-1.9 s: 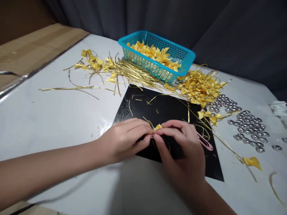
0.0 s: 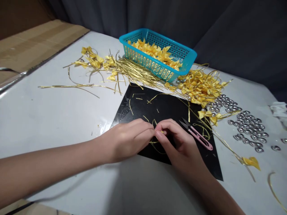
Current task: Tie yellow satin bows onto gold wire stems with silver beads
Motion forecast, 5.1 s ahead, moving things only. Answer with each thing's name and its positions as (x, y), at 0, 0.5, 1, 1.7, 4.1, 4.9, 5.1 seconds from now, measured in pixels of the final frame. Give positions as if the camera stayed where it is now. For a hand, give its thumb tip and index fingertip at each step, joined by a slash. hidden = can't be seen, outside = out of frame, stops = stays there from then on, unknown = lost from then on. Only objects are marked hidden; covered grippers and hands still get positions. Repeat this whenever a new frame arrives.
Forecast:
gold wire strand: (155, 127) (155, 128) (153, 128) (188, 136) (155, 166) (166, 149) (169, 147)
left hand: (151, 136)/(151, 139) (150, 137)/(151, 140) (150, 137)/(152, 140) (146, 138)/(151, 141) (147, 136)/(149, 138) (152, 139)/(151, 137) (156, 134)/(153, 132)
right hand: (158, 130)/(155, 136) (158, 130)/(156, 134) (159, 131)/(155, 136) (245, 116)/(255, 125) (184, 134)/(179, 146) (166, 134)/(166, 139) (173, 135)/(172, 139)

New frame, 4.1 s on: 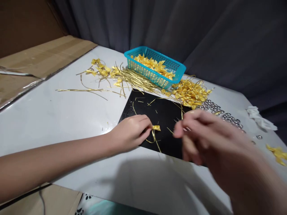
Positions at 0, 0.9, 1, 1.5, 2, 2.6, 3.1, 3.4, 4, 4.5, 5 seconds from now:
yellow satin bow with silver bead: (155, 128) (157, 126) (159, 124) (153, 126) (155, 122) (156, 125) (156, 126) (156, 129) (156, 131) (157, 132) (159, 132)
gold wire strand: (158, 145) (165, 139) (167, 136) (171, 142) (175, 150) (154, 142) (154, 143) (157, 145) (160, 145) (163, 143) (165, 141)
left hand: (150, 129)/(151, 132) (153, 132)/(153, 130) (157, 127)/(155, 126) (153, 128)/(155, 120) (156, 122)/(154, 122) (158, 125)/(156, 124) (157, 127)/(154, 126) (156, 130)/(155, 129) (155, 132)/(154, 131) (154, 134)/(154, 131) (158, 134)/(156, 132)
right hand: (177, 120)/(174, 131) (164, 127)/(165, 132) (170, 126)/(169, 131) unknown

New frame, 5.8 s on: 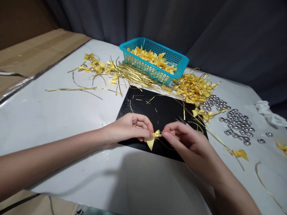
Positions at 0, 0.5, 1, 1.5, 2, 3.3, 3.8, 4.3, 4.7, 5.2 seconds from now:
yellow satin bow with silver bead: (154, 136) (156, 129) (157, 128) (149, 121) (150, 127) (152, 130) (149, 116) (155, 129) (156, 129) (153, 127)
gold wire strand: (163, 142) (161, 134) (160, 136) (160, 131) (156, 134) (151, 142) (165, 144) (158, 148) (152, 146) (153, 140)
left hand: (154, 138)/(152, 134) (155, 131)/(157, 125) (158, 130)/(154, 127) (149, 119)/(137, 110) (148, 130)/(138, 116) (152, 131)/(139, 119) (149, 117)/(137, 109) (156, 127)/(143, 119) (156, 129)/(146, 121) (153, 125)/(141, 120)
right hand: (164, 133)/(162, 137) (158, 134)/(158, 137) (156, 133)/(156, 138) (163, 129)/(162, 130) (164, 136)/(161, 141) (152, 140)/(154, 141) (190, 139)/(191, 138) (220, 137)/(212, 139) (155, 132)/(160, 139) (152, 134)/(153, 138)

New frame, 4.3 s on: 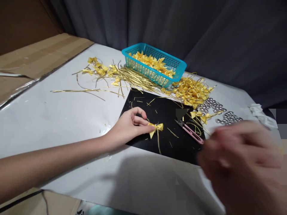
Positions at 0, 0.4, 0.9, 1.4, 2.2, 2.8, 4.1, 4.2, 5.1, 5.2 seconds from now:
yellow satin bow with silver bead: (156, 128) (157, 128) (154, 127) (155, 127) (153, 130) (155, 138) (153, 128) (153, 126) (155, 131) (154, 130)
gold wire strand: (159, 146) (153, 144) (154, 139) (155, 149) (165, 134) (159, 136) (161, 139) (161, 139) (152, 145) (152, 146)
left hand: (156, 127)/(145, 119) (156, 128)/(147, 121) (154, 125)/(142, 120) (155, 125)/(141, 120) (152, 132)/(138, 122) (152, 139)/(143, 128) (154, 127)/(135, 119) (154, 126)/(134, 119) (156, 129)/(140, 123) (156, 129)/(141, 122)
right hand: (214, 134)/(207, 137) (156, 131)/(160, 138) (153, 134)/(153, 137) (155, 130)/(154, 135) (178, 135)/(175, 136) (158, 127)/(158, 133) (174, 146)/(165, 137) (173, 147)/(164, 139) (153, 134)/(154, 143) (154, 133)/(154, 143)

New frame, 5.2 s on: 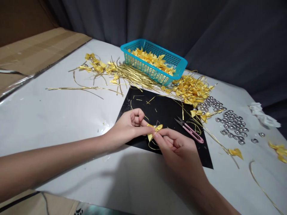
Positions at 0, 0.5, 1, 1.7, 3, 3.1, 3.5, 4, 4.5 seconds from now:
yellow satin bow with silver bead: (154, 130) (151, 127) (155, 138) (153, 130) (151, 131) (152, 131) (152, 131) (153, 134) (153, 134)
gold wire strand: (152, 146) (152, 141) (163, 141) (162, 143) (162, 141) (162, 142) (163, 146) (157, 136) (156, 139)
left hand: (156, 128)/(140, 121) (152, 125)/(137, 120) (154, 139)/(142, 128) (154, 129)/(137, 122) (155, 128)/(138, 121) (154, 129)/(139, 122) (155, 130)/(140, 122) (157, 131)/(141, 123) (158, 132)/(142, 124)
right hand: (154, 132)/(154, 143) (158, 138)/(154, 148) (170, 138)/(166, 146) (175, 143)/(166, 133) (155, 136)/(152, 130) (153, 137)/(152, 130) (157, 138)/(154, 131) (153, 126)/(153, 130) (154, 126)/(154, 127)

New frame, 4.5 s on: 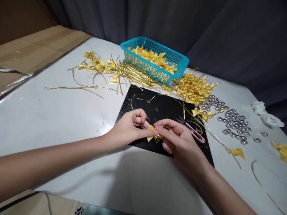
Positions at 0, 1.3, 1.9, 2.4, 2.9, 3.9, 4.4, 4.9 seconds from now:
yellow satin bow with silver bead: (153, 134) (155, 135) (155, 135) (155, 132) (153, 133) (153, 132) (153, 132) (154, 140)
gold wire strand: (157, 139) (157, 136) (156, 133) (162, 125) (176, 123) hidden hidden (183, 128)
left hand: (159, 132)/(142, 123) (158, 128)/(146, 124) (156, 131)/(144, 124) (153, 134)/(141, 125) (152, 133)/(141, 128) (150, 132)/(140, 129) (149, 132)/(139, 129) (155, 137)/(148, 129)
right hand: (155, 125)/(154, 127) (156, 123)/(156, 126) (155, 123)/(154, 127) (168, 116)/(167, 120) (201, 105)/(202, 107) unknown

